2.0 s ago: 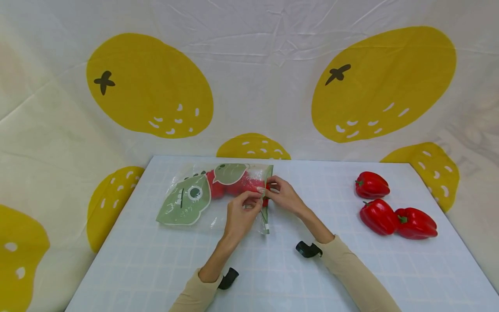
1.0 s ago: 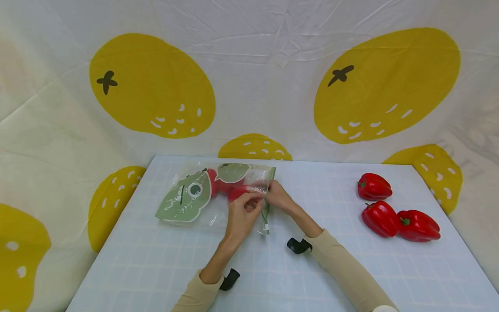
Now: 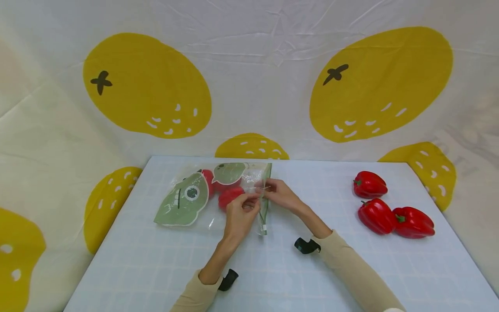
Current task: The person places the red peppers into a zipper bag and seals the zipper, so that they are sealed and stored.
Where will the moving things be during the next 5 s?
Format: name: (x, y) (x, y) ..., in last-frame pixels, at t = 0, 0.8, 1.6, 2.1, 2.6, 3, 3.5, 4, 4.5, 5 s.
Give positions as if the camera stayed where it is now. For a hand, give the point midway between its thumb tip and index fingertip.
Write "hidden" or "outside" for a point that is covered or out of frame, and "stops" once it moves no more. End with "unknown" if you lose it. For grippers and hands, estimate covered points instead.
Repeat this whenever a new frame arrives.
red bell pepper: (377, 216) (377, 216) (377, 216) (377, 216) (377, 216) (377, 216) (377, 216) (376, 216) (375, 216) (365, 210)
right hand: (255, 190) (273, 189) (296, 191) (316, 191) (337, 193) (350, 198) (362, 206) (368, 214) (370, 214) (366, 205)

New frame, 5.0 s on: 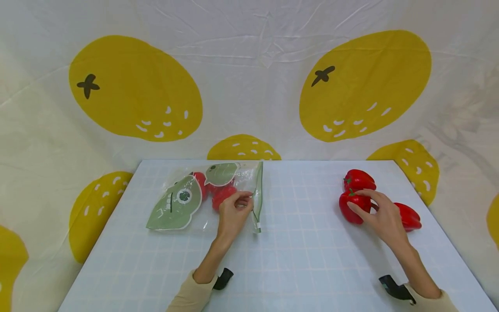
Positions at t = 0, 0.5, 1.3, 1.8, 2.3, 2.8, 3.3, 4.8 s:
red bell pepper: (355, 206) (341, 200) (316, 192) (304, 188) (289, 186) (271, 188) (259, 189) (240, 190)
right hand: (356, 202) (346, 194) (324, 185) (312, 180) (295, 178) (277, 179) (264, 181) (250, 187)

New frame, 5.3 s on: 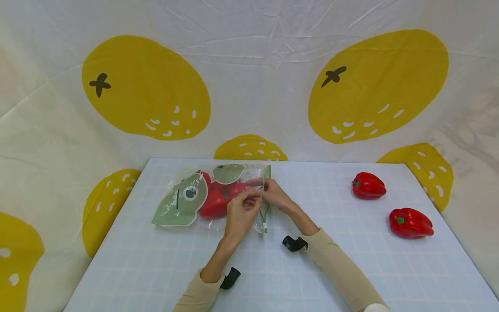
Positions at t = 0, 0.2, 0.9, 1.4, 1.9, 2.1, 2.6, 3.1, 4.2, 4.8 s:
right hand: (250, 189) (246, 188) (255, 188) (266, 185) (284, 183) (291, 181) (309, 178) (327, 176) (357, 183) (361, 184)

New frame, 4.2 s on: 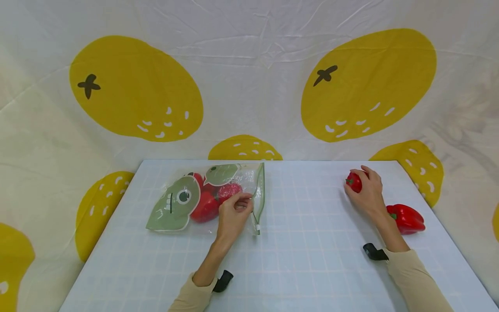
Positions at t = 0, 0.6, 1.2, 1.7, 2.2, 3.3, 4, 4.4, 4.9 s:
red bell pepper: (360, 182) (360, 182) (350, 182) (339, 182) (326, 181) (288, 181) (265, 186) (256, 186) (248, 185)
right hand: (351, 182) (354, 182) (350, 177) (342, 176) (329, 174) (293, 172) (268, 176) (260, 178) (256, 180)

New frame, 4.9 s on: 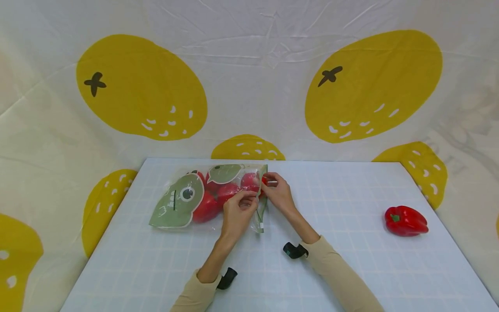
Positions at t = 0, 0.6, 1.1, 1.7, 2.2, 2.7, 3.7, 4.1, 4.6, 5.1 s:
red bell pepper: (252, 184) (244, 185) (236, 186) stops
right hand: (259, 179) (254, 185) (250, 184) (250, 185) (261, 184) (274, 183) (308, 184) (327, 187) (352, 191) (375, 199)

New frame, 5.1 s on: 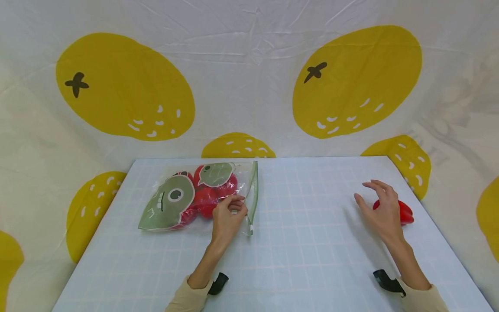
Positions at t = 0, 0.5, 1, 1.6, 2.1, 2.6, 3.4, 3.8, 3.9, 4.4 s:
red bell pepper: (395, 212) (395, 212) (390, 212) (384, 209) (365, 197) (346, 190) (319, 185) (306, 184) (302, 184) (285, 183)
right hand: (362, 192) (378, 204) (385, 214) (385, 208) (373, 193) (358, 184) (332, 179) (319, 178) (315, 178) (297, 177)

